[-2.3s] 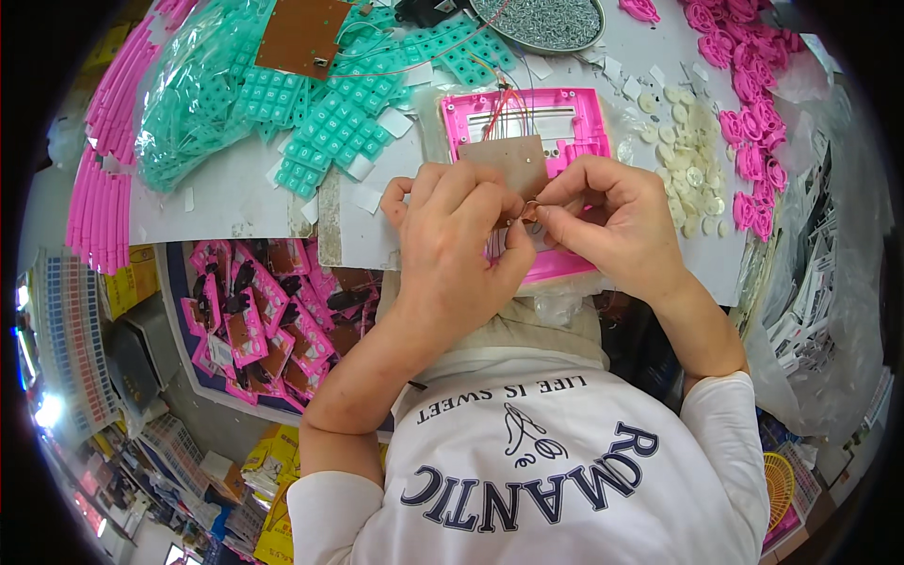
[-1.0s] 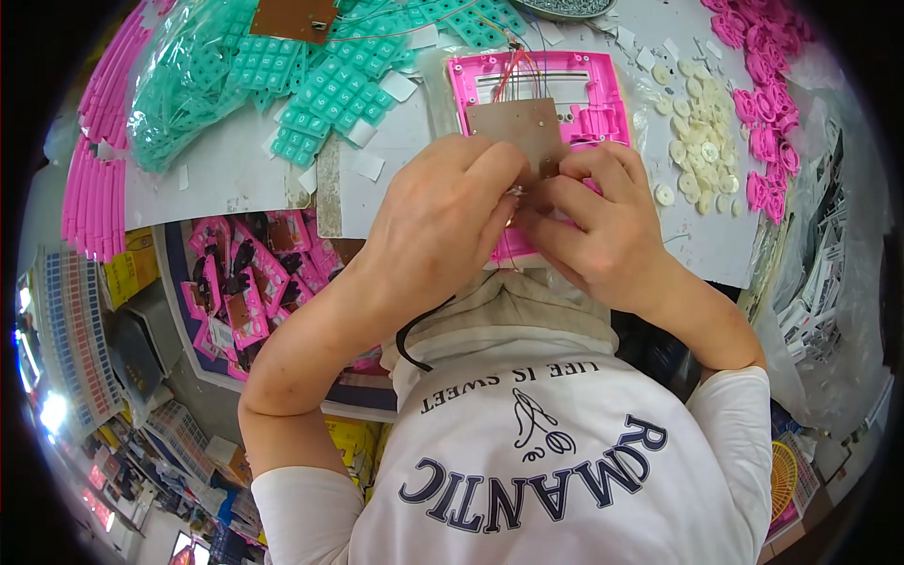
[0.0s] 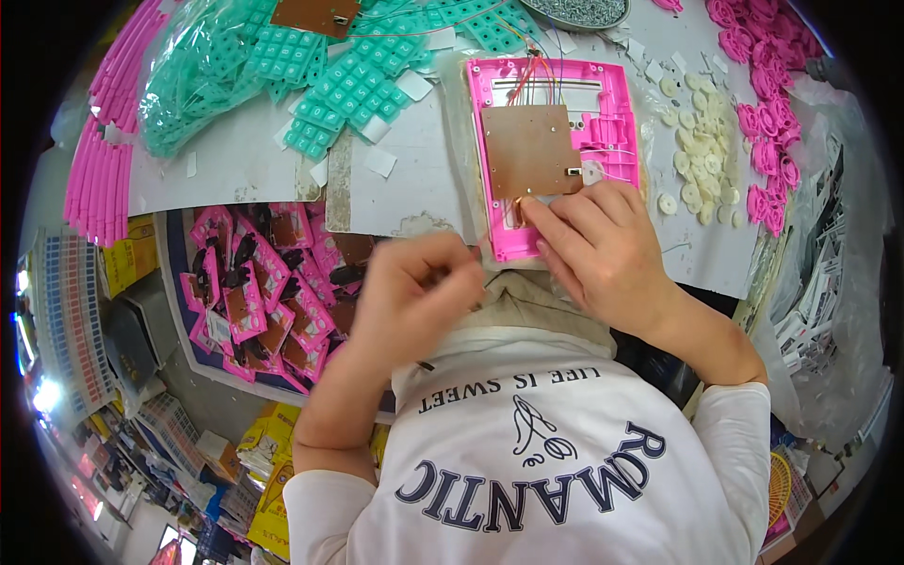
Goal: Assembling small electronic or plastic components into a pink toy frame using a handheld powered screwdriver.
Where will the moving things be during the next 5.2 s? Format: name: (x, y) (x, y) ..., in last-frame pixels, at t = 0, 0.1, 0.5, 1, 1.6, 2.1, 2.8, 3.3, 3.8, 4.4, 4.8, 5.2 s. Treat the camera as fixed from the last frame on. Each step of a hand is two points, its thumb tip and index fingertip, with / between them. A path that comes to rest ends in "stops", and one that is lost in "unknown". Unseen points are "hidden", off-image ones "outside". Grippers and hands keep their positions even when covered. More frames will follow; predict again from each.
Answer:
left hand: (478, 264)/(469, 281) (458, 208)/(457, 234) (470, 151)/(499, 171) (503, 222)/(529, 203) (554, 251)/(572, 226) (571, 244)/(593, 232) (600, 174)/(606, 161) (567, 260)/(576, 249) (556, 275)/(598, 252) (549, 287)/(599, 248) (558, 276)/(599, 242) (511, 74)/(502, 49)
right hand: (547, 252)/(528, 206) (538, 260)/(521, 205) (553, 278)/(515, 221) (533, 260)/(522, 224) (594, 235)/(606, 211) (612, 273)/(610, 253) (616, 264)/(620, 250) (617, 256)/(614, 238) (609, 257)/(614, 243) (632, 283)/(620, 247) (591, 119)/(597, 109) (559, 97)/(569, 99)

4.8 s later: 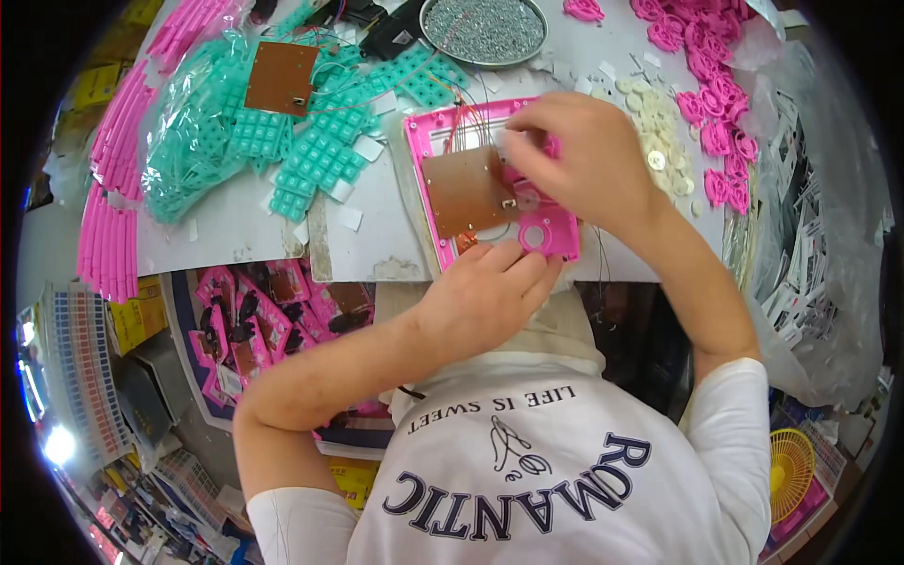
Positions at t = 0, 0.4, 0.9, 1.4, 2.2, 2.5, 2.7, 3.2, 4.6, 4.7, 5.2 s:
pink toy frame with fitted parts: (492, 186) (496, 195) (496, 195) (499, 193) (497, 196) (499, 195) (501, 196) (498, 209) (494, 202) stops
brown circuit board with wires: (468, 191) (470, 197) (471, 201) (475, 194) (472, 197) (479, 208) (478, 214) hidden (474, 210) (474, 208) (470, 193)
left hand: (519, 296)/(551, 258) (447, 123)/(436, 103) (456, 118)/(452, 106) (464, 128)/(475, 110) (464, 141)/(476, 130) (484, 162)/(484, 154) (494, 164)/(492, 156) (501, 186)/(497, 175) (494, 143)/(487, 140) (495, 144)/(492, 138) (453, 79)/(445, 64)
right hand: (519, 149)/(527, 138) (488, 136)/(500, 135) (519, 144)/(488, 133) (520, 136)/(514, 121) (519, 196)/(527, 187) (523, 198)/(533, 189) (524, 199)/(533, 190) (531, 199)/(535, 191) (538, 191)/(519, 167) (533, 191)/(514, 162) (555, 195)/(527, 165)

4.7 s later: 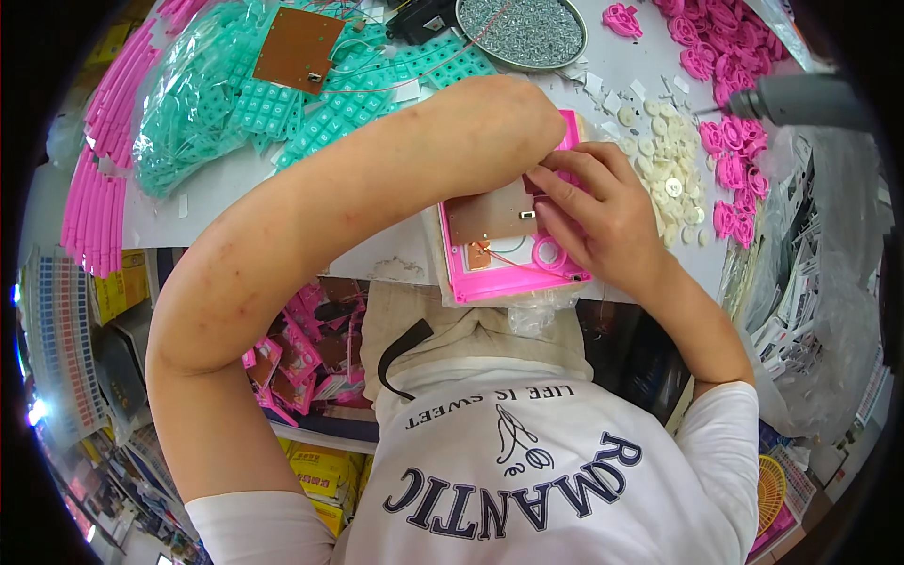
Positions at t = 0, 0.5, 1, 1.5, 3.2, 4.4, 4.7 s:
left hand: (517, 149)/(514, 142) (486, 76)/(479, 58) (472, 119)/(462, 108) (488, 154)/(485, 146) (495, 134)/(488, 134) (470, 164)/(471, 152) (465, 161)/(470, 149)
right hand: (551, 204)/(536, 173) (572, 212)/(549, 177) (557, 216)/(544, 188) (528, 156)/(521, 131) unknown

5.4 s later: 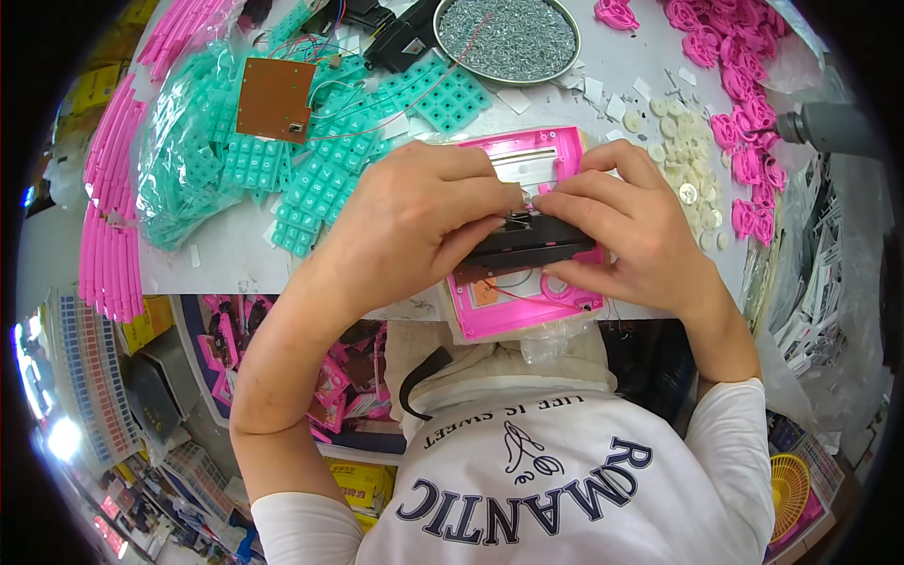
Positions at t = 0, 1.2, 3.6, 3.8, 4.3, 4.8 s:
black plastic housing: (523, 246) (506, 256) (546, 262) (523, 258) (514, 253) (506, 255)
gray powered screwdriver: (836, 129) (836, 129) (809, 328) (798, 299) (747, 343) (725, 353)
left hand: (487, 223)/(504, 206) (492, 240)/(493, 230) (523, 259)/(521, 236) (503, 278)/(482, 238) (512, 291)/(484, 254) (518, 291)/(489, 263)
right hand: (564, 261)/(550, 202) (568, 284)/(534, 239) (776, 444)/(792, 290) (744, 414)/(751, 270) (627, 416)/(645, 299) (595, 433)/(601, 343)

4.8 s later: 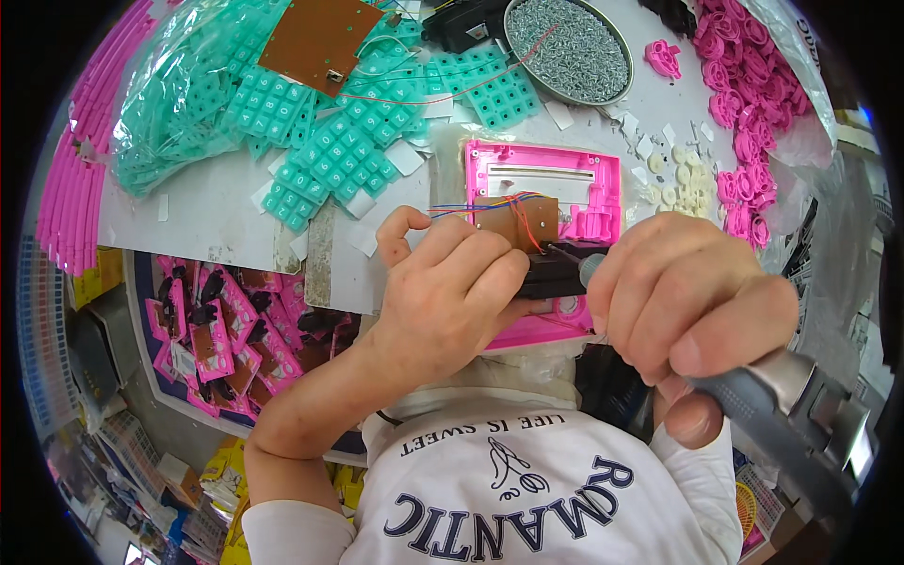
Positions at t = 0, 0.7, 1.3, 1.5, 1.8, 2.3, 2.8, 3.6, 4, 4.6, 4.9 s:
black plastic housing: (557, 273) (563, 269) (567, 171) (568, 166) (559, 166) (557, 173) (559, 177) (559, 177) (559, 177) (559, 177) (578, 176)
gray powered screwdriver: (756, 388) (835, 261) (835, 261) (835, 261) (835, 261) (835, 261) (835, 261) (877, 291) hidden (863, 367) (870, 254)
left hand: (532, 306)/(514, 275) (512, 305)/(509, 267) (526, 264)/(539, 181) (526, 262)/(538, 178) (516, 257)/(526, 174) (518, 250)/(534, 180) (573, 81)/(570, 73) (595, 243)/(600, 229) (584, 285)/(595, 270) (554, 248)/(550, 200) (550, 228)/(567, 184)
right hand: (661, 454)/(696, 377) (587, 365)/(591, 236) (593, 150)/(613, 129) (606, 193)/(609, 143) (598, 194)/(597, 154) (591, 203)/(578, 158) (784, 67)/(779, 52) (808, 261)/(790, 188) (822, 397)/(820, 314) (823, 334)/(827, 278) (784, 192)/(779, 142)

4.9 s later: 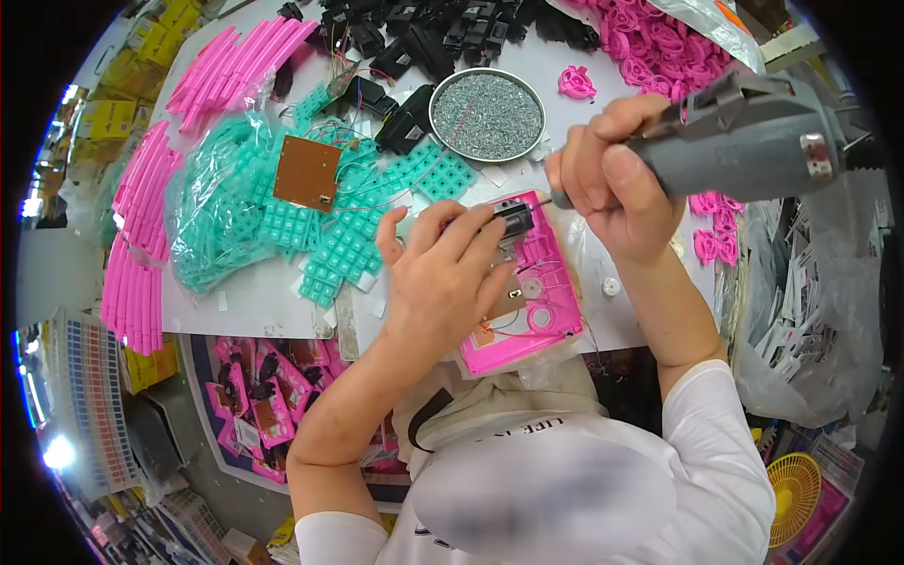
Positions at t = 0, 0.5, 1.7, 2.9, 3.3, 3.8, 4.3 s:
gray powered screwdriver: (713, 153) (629, 133) (702, 61) stops
brown circuit board with wires: (307, 172) (307, 172) (307, 172) (278, 154) (261, 95) (247, 104) (247, 104)
left hand: (500, 266)/(497, 230) (504, 248)/(502, 219) (490, 374)/(492, 318) (316, 143)/(206, 110) (289, 86)/(223, 51) (399, 240)/(395, 209) (199, 63)/(181, 69)
right hand: (619, 161)/(602, 123) (523, 184)/(515, 156) (525, 272)/(529, 265) (523, 268)/(521, 255) (473, 178)/(452, 162) (513, 203)/(496, 178) (620, 257)/(621, 249)

